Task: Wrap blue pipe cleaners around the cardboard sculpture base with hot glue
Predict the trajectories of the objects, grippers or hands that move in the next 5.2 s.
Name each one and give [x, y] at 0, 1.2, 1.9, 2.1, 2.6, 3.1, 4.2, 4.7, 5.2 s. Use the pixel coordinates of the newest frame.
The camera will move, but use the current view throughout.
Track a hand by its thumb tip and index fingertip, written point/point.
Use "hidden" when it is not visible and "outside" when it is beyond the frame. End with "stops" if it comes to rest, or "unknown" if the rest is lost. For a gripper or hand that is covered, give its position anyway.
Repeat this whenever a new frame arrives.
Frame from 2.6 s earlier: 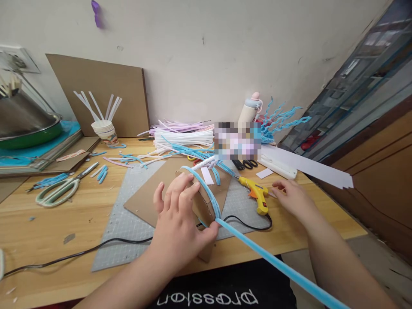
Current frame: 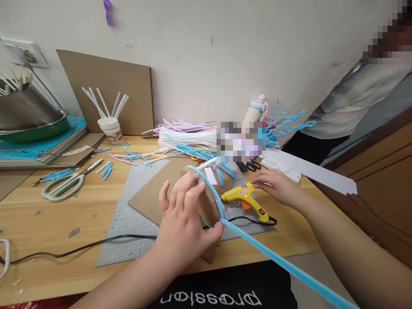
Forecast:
yellow hot glue gun: [245, 195] [240, 203] [331, 197] [309, 210] [285, 238] [287, 240] [286, 232] [282, 224] [273, 234]
right hand: [253, 181]/[251, 186] [253, 213]/[248, 203] [318, 216]/[310, 213] [293, 225]/[281, 223] [268, 244]/[281, 255] [267, 248]/[287, 256] [262, 238]/[284, 248] [260, 227]/[284, 242] [259, 227]/[268, 229]

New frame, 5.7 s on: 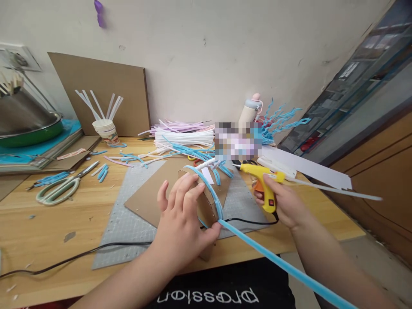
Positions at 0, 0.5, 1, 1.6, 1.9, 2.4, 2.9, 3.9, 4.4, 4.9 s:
yellow hot glue gun: [264, 179] [255, 187] stops
long blue pipe cleaner: [274, 257] [272, 257] [255, 258] [233, 193] [220, 177] [209, 176] [206, 176] [200, 178] [203, 182] [203, 181]
left hand: [212, 215]/[205, 188] [212, 214]/[203, 187] [213, 216]/[206, 188] [217, 217]/[207, 190] [216, 216]/[207, 187] [217, 216]/[210, 191] [216, 216]/[213, 196] [213, 213]/[207, 195] stops
right hand: [258, 180]/[255, 185] [253, 187]/[260, 194] [248, 244]/[236, 249] [219, 206]/[220, 212] [213, 190]/[214, 191] [206, 181]/[211, 184] [205, 178]/[208, 180] [226, 193]/[227, 200] [220, 211]/[217, 203] [217, 208]/[217, 204]

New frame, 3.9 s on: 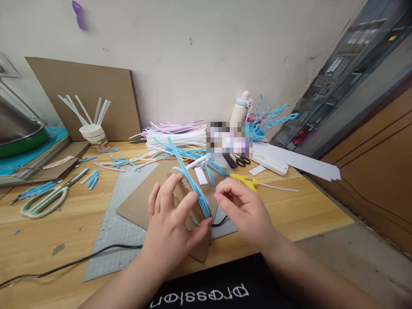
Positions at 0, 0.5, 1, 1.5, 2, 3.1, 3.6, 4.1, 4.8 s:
long blue pipe cleaner: [190, 179] [193, 184] [193, 182] [192, 182] [191, 183] [191, 182] [191, 183] [190, 179] [231, 196]
left hand: [205, 214]/[197, 197] [207, 219]/[197, 195] [202, 217]/[198, 197] [203, 218]/[199, 198] [203, 217]/[197, 197] [203, 218]/[199, 200] [204, 220]/[198, 201] [207, 221]/[201, 205] [206, 221]/[203, 204]
right hand: [215, 194]/[216, 201] [211, 211]/[208, 204] [208, 209]/[208, 205] [207, 209]/[208, 206] [211, 218]/[208, 204] [208, 210]/[209, 206] [201, 204]/[209, 204] [191, 181]/[190, 179] [216, 197]/[213, 200]

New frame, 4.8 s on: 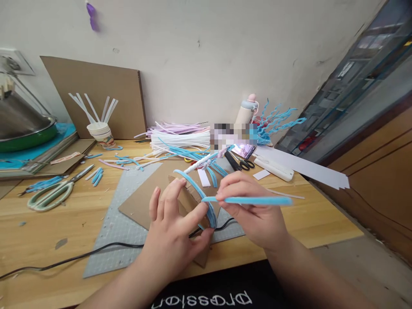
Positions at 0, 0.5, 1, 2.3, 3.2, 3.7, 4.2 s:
yellow hot glue gun: [257, 189] [257, 189] [255, 189] [275, 207] [272, 219] [278, 227] [278, 227]
round cardboard sculpture base with white stem: [193, 202] [195, 202] [196, 203] [202, 207] stops
long blue pipe cleaner: [235, 200] [244, 212] [249, 214] [268, 243] [269, 247] [271, 255] [271, 257]
left hand: [208, 223]/[206, 206] [210, 224]/[209, 208] [221, 242]/[211, 212] [215, 239]/[216, 228] stops
right hand: [221, 200]/[217, 203] [251, 192]/[248, 189] [260, 198]/[265, 193] [259, 223]/[252, 217] [261, 234]/[250, 224] [267, 239]/[270, 246] [268, 241]/[267, 244]

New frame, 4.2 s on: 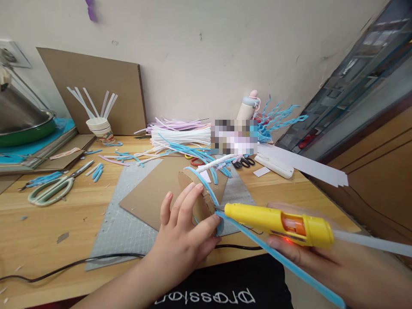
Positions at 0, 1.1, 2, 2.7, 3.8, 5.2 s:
yellow hot glue gun: [280, 221] [286, 235] [263, 190] [267, 189] stops
long blue pipe cleaner: [270, 251] [263, 252] [265, 232] [261, 234] [205, 180] [200, 195]
left hand: [216, 232]/[217, 221] [216, 232]/[216, 219] [215, 230]/[214, 219] [215, 231]/[216, 218] [216, 230]/[219, 220] [214, 236]/[169, 177]
right hand: [269, 235]/[268, 239] [270, 249]/[265, 245] [265, 187]/[280, 203] [233, 219]/[226, 227] [201, 180]/[206, 184] [189, 189]/[194, 186]

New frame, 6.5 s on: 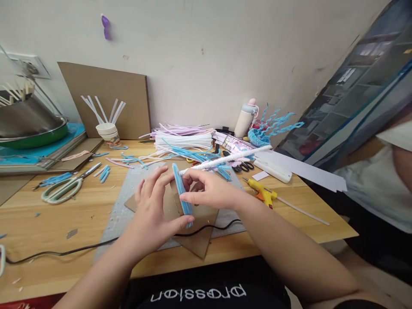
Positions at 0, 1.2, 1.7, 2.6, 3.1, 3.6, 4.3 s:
yellow hot glue gun: [263, 191] [263, 191] [263, 191] [267, 186] [288, 177] [236, 201] [236, 209]
long blue pipe cleaner: [181, 191] [182, 187] [204, 217] [207, 218] [211, 220] [217, 221] [216, 222]
left hand: [190, 212]/[178, 176] [187, 201]/[171, 171] [185, 203]/[173, 172] [186, 206]/[175, 175] [188, 208]/[175, 176] [193, 209]/[178, 177] [192, 209]/[178, 177]
right hand: [180, 199]/[187, 191] [176, 182]/[181, 181] [213, 222]/[203, 228] [264, 197]/[268, 200] [293, 175]/[276, 192] [234, 213]/[234, 221] [231, 219]/[235, 224]

